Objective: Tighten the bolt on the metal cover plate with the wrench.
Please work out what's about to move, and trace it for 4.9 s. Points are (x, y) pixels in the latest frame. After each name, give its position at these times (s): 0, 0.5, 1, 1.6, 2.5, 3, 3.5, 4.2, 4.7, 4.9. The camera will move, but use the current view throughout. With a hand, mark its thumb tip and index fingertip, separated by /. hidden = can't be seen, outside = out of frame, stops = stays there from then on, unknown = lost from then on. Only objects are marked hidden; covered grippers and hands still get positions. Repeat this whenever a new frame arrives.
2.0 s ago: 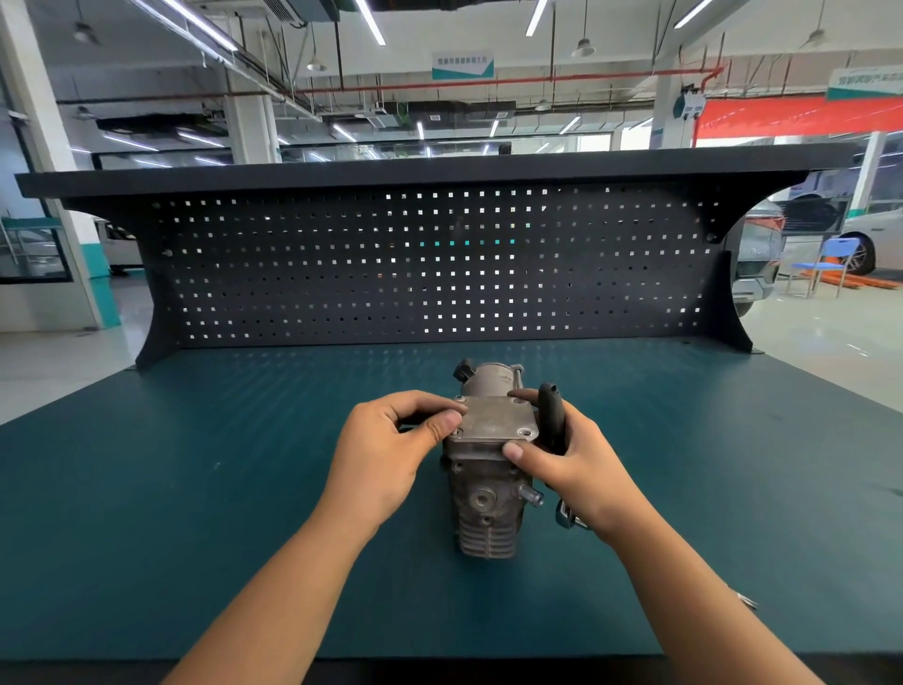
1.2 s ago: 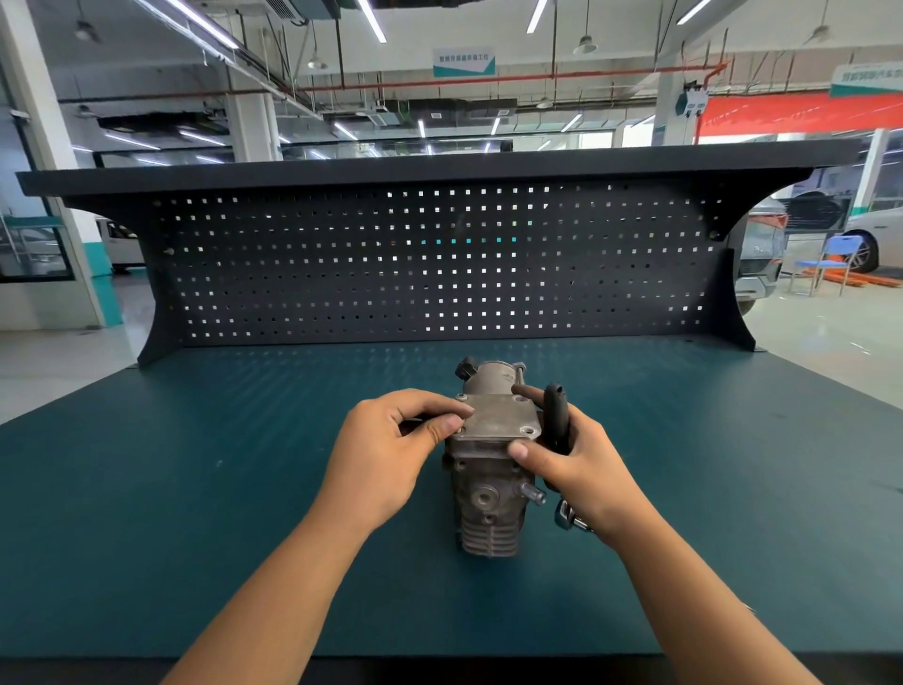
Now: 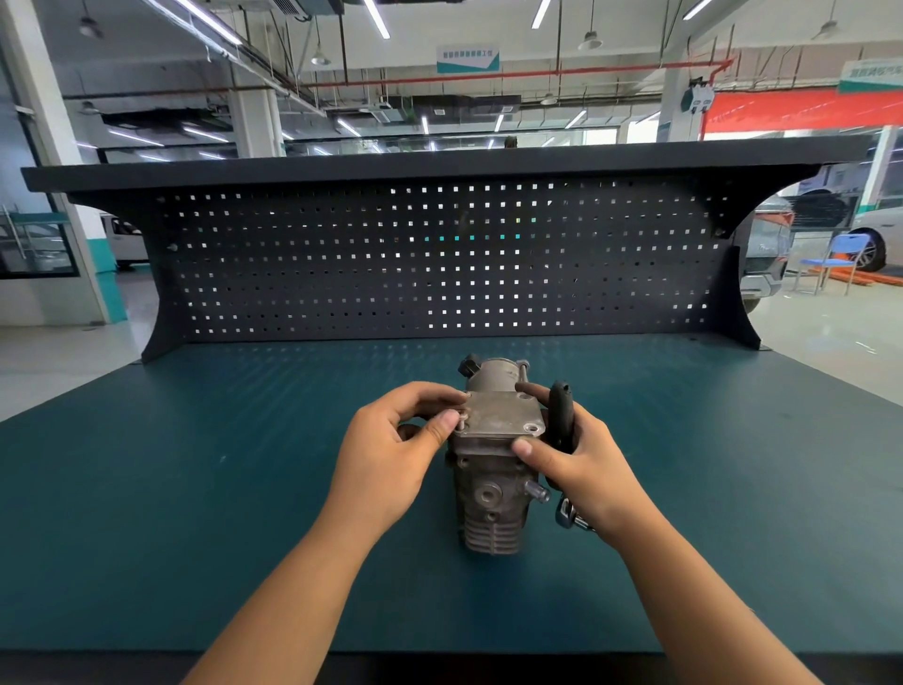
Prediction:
ratchet wrench with black handle and extension: (562, 439) (561, 441) (560, 440) (563, 438) (574, 407) (568, 359) (571, 337) (569, 360) (559, 359) (558, 362)
small silver bolt: (461, 419) (463, 420) (465, 420) (489, 383) (524, 393) (519, 363) (524, 368) (526, 391) stops
left hand: (454, 413)/(472, 403) (463, 410)/(476, 409) (460, 411)/(481, 413) (487, 373)/(497, 362) (537, 369)/(515, 370) (502, 435)/(492, 376) (489, 414)/(485, 378) stops
right hand: (510, 449)/(512, 391) (510, 449)/(512, 391) (509, 449)/(512, 390) (511, 444)/(508, 381) (525, 389)/(525, 398) (516, 361)/(516, 353) (518, 366)/(512, 365) (523, 393)/(519, 388) (515, 402)/(527, 391) (517, 402)/(528, 391)

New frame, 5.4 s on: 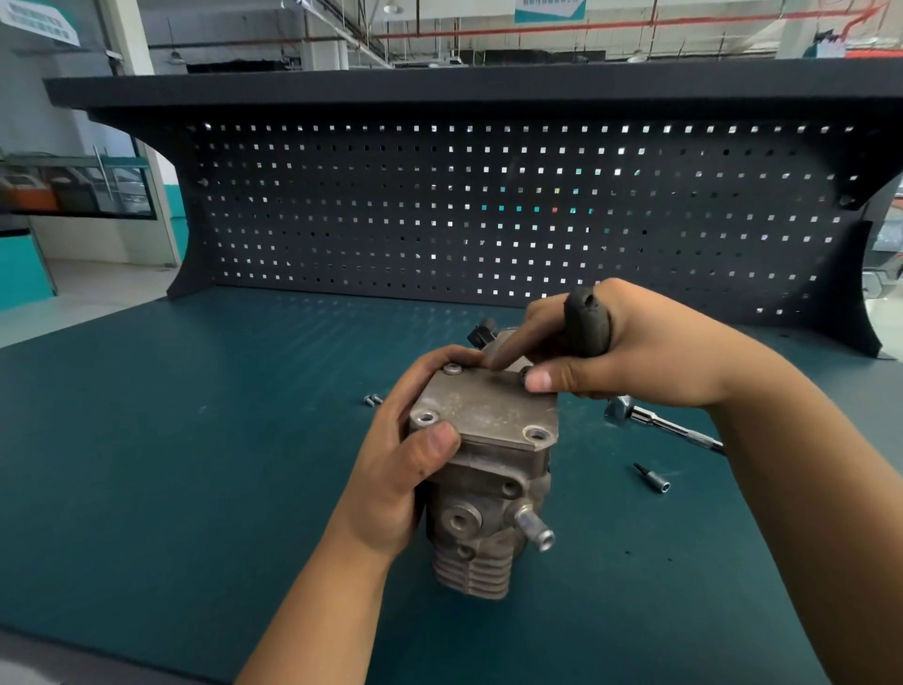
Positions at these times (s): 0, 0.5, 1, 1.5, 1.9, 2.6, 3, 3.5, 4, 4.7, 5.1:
gray metal compressor with cover plate: (484, 456) (482, 456) (480, 456) (482, 449) (553, 456) (508, 487) (463, 543) (472, 560) (479, 559) (454, 562) (488, 558)
ratchet wrench with black handle and extension: (594, 343) (616, 328) (615, 332) (621, 337) (694, 441) (652, 605) (612, 684) outside outside outside outside
small silver bolt: (525, 374) (539, 369) (544, 375) (560, 368) (576, 407) (622, 519) (585, 596) (602, 632) (614, 651) (590, 658) (631, 632)
left hand: (465, 407)/(485, 353) (465, 408)/(487, 351) (460, 406)/(490, 356) (491, 432)/(491, 348) (574, 526)/(564, 387) (525, 619)/(484, 434) outside/(445, 495) outside/(454, 511) outside/(460, 509) outside/(443, 517) outside/(480, 507)
right hand: (514, 382)/(487, 368) (535, 369)/(530, 363) (531, 364)/(529, 358) (563, 351)/(534, 365) (615, 397)/(588, 388) outside/(533, 451) outside/(480, 507) outside/(509, 515) outside/(519, 524) outside/(502, 524) outside/(529, 551)

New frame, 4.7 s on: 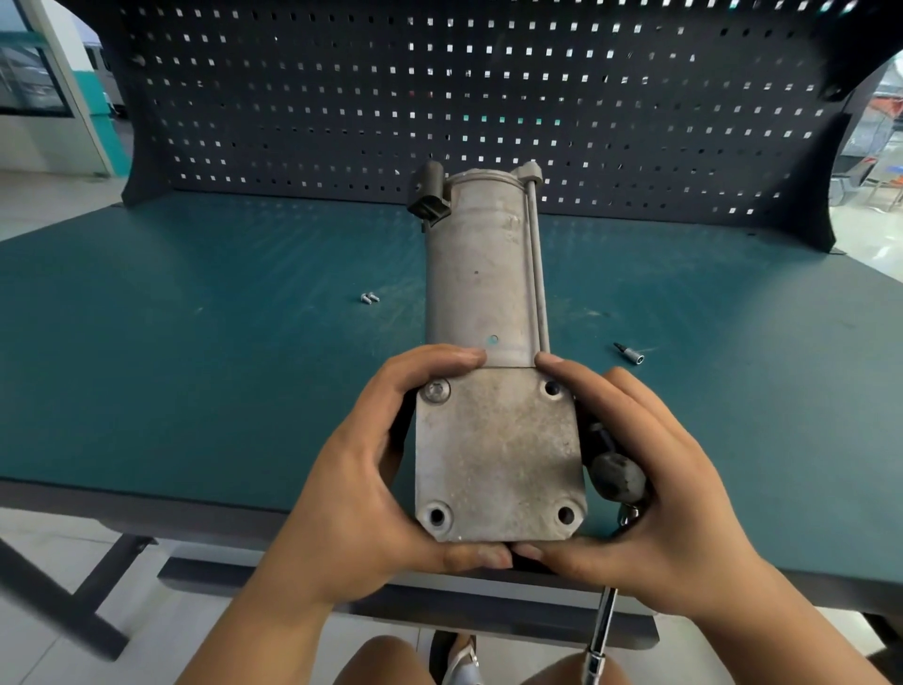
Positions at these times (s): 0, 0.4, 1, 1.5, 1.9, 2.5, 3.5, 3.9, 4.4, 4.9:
gray metal compressor with cover plate: (492, 379) (521, 378) (504, 380) (482, 332) (503, 323) (484, 321) (485, 324) (484, 324) (482, 323) (490, 323)
ratchet wrench with black handle and extension: (622, 491) (641, 498) (703, 433) (703, 244) (641, 218) (618, 218) (608, 233) (613, 236) (667, 234) (753, 149)
small silver bolt: (600, 435) (631, 413) (681, 376) (616, 223) (556, 243) (528, 254) (528, 258) stops
left hand: (522, 542)/(482, 345) (541, 534)/(508, 343) (537, 546)/(491, 353) (496, 339)/(481, 250) (514, 311)/(502, 235) (496, 304)/(487, 235) (491, 303)/(485, 235) (492, 302)/(485, 233) (421, 249)/(480, 241) (515, 114)/(530, 242)
right hand: (508, 537)/(528, 353) (533, 546)/(553, 366) (661, 400)/(612, 312) (609, 219)/(627, 204) (541, 225)/(537, 214) (526, 247)/(519, 232) (520, 249)/(535, 245) (526, 244)/(527, 241) (603, 173)/(607, 163) (784, 19)/(758, 52)

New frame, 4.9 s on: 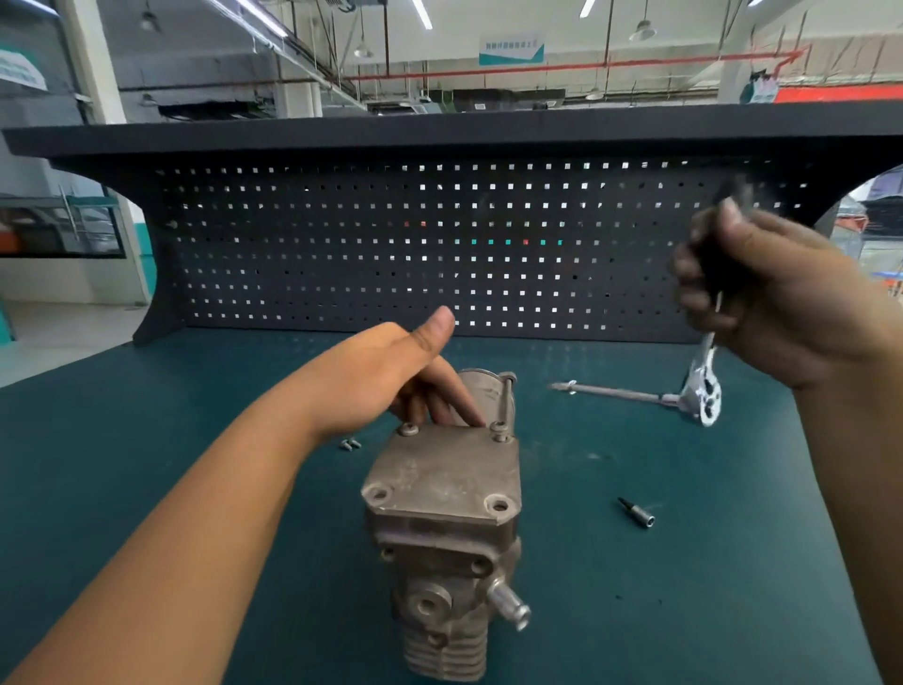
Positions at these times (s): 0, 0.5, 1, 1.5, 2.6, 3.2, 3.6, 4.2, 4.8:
ratchet wrench with black handle and extension: (713, 322) hidden hidden hidden hidden (588, 176) (584, 172) (553, 186) (583, 182)

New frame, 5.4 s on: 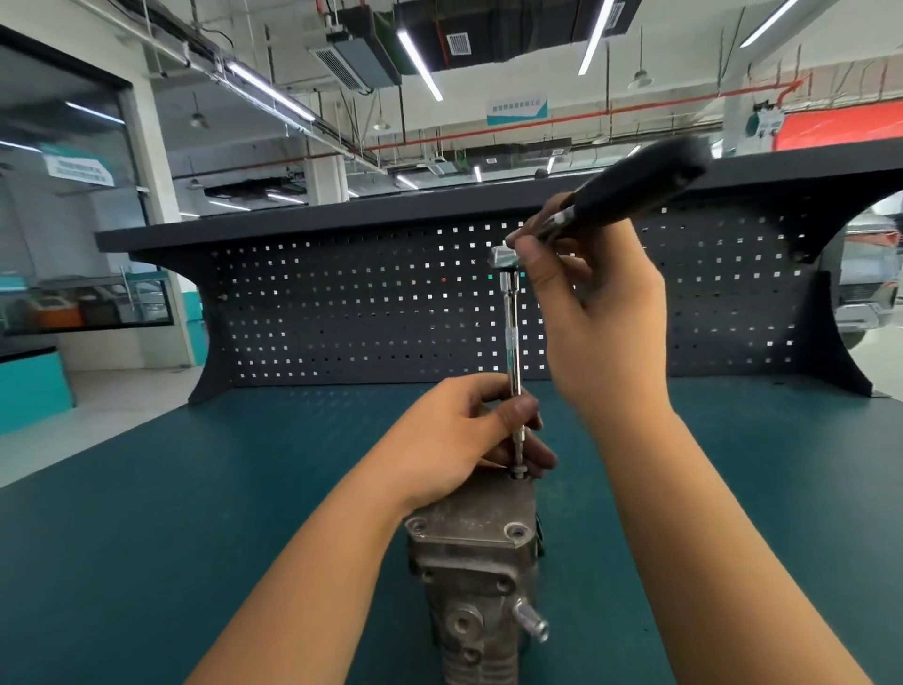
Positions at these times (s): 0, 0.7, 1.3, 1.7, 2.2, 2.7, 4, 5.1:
ratchet wrench with black handle and extension: (557, 222) (588, 225) (539, 236) (577, 241) (593, 243) (610, 221) (593, 249) (583, 237)
left hand: (532, 399)/(533, 428) (524, 400)/(527, 434) (536, 403)/(531, 411) (523, 404)/(539, 432) (529, 410)/(526, 444) (533, 411)/(531, 448) (533, 407)/(534, 453) (535, 403)/(534, 455)
right hand: (522, 233)/(529, 222) (610, 197)/(568, 214) (515, 228)/(523, 234) (581, 226)/(581, 229) (613, 222)/(602, 228) (596, 202)/(579, 215) (620, 235)/(588, 237) (609, 212)/(568, 228)

